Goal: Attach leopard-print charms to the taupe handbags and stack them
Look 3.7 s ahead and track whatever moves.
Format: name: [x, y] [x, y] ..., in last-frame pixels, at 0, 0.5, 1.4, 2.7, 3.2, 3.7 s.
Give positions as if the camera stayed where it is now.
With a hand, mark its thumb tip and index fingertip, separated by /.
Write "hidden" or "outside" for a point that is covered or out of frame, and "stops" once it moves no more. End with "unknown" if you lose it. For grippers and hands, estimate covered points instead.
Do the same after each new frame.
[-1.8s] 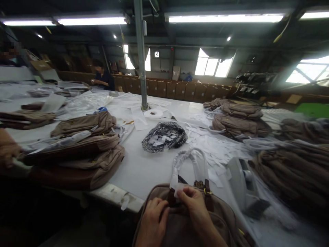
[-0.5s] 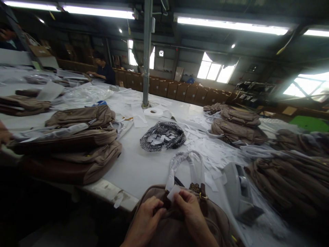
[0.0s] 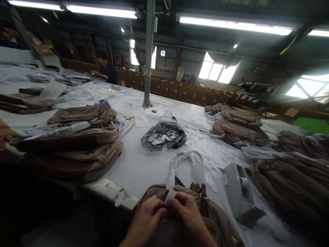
taupe handbag with wrapped handles: [182, 216] [182, 216] [184, 216] [174, 217] [178, 224] [182, 224]
left hand: [164, 208]/[165, 213] [161, 205]/[163, 210] [163, 204]/[167, 206] [162, 210]/[164, 209] [162, 209]/[164, 209] [162, 212]/[164, 213]
right hand: [170, 199]/[166, 197] [167, 207]/[162, 204] [164, 200]/[163, 202] [164, 205]/[164, 204] [166, 203]/[164, 207] [166, 203]/[164, 209]

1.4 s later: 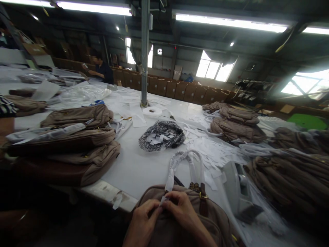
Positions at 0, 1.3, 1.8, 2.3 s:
taupe handbag with wrapped handles: [182, 216] [173, 217] [177, 225] [181, 224]
left hand: [161, 206]/[165, 207] [161, 211]/[163, 210] [161, 210]/[162, 210] [160, 213]/[163, 214]
right hand: [163, 201]/[161, 203] [163, 206]/[163, 205] [164, 204]/[162, 208] [164, 204]/[163, 210]

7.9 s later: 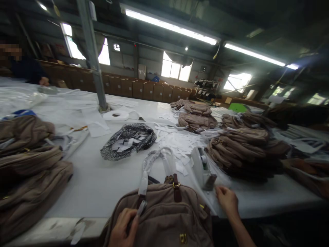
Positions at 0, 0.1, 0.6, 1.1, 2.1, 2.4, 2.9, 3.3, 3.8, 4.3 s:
left hand: [139, 218]/[139, 216] [139, 217]/[140, 217] [137, 217]/[140, 221] [137, 216]/[141, 220] [136, 219]/[141, 220] [136, 218]/[138, 222] [135, 220]/[138, 218] [136, 218]/[140, 220] [136, 222]/[139, 215] [135, 232]/[141, 217]
right hand: [217, 188]/[217, 192] [217, 192]/[217, 195] [141, 224]/[140, 230] [141, 213]/[141, 213] [141, 215]/[141, 222] [149, 206]/[143, 210] [142, 218]/[136, 206] [142, 215]/[140, 217] [140, 210]/[140, 208] [141, 207]/[141, 206]

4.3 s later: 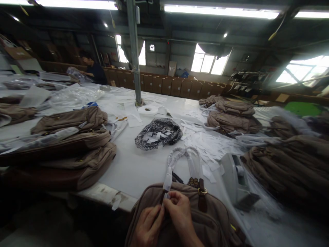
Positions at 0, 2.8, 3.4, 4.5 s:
taupe handbag with wrapped handles: [182, 218] [182, 210] [178, 203] [168, 199]
small white wrapping paper: hidden hidden [212, 174] [142, 172]
left hand: [159, 221]/[165, 210] [136, 199]/[136, 197] [140, 187]/[140, 185] [139, 188]/[142, 188]
right hand: [166, 200]/[165, 198] [207, 172]/[205, 171] [212, 168]/[212, 168] [140, 171]/[144, 176]

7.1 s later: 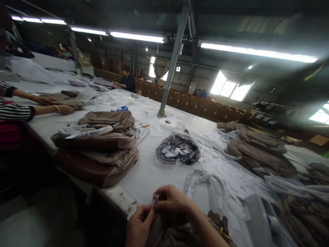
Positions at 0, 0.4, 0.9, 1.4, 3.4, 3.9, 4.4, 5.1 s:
small white wrapping paper: [155, 200] [156, 200] [159, 194] [161, 195] hidden hidden hidden [160, 198]
left hand: [156, 208]/[155, 211] [156, 206]/[156, 209] [156, 207]/[156, 203] [158, 212]/[161, 204] unknown
right hand: [157, 208]/[154, 201] [158, 204]/[155, 206] [162, 199]/[160, 203] [161, 199]/[162, 204] outside outside outside [164, 206]/[161, 209]

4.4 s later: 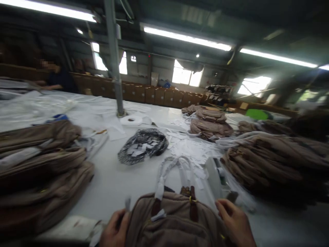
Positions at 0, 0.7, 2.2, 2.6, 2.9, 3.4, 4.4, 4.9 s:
taupe handbag with wrapped handles: hidden [155, 223] [153, 210] [163, 216] [163, 215] [162, 216] stops
right hand: [213, 204]/[212, 207] [127, 211]/[125, 216] [127, 202]/[121, 206] [130, 210]/[121, 200] [130, 210]/[123, 204] [126, 211]/[123, 214] [128, 209]/[127, 211] [127, 207]/[128, 211]

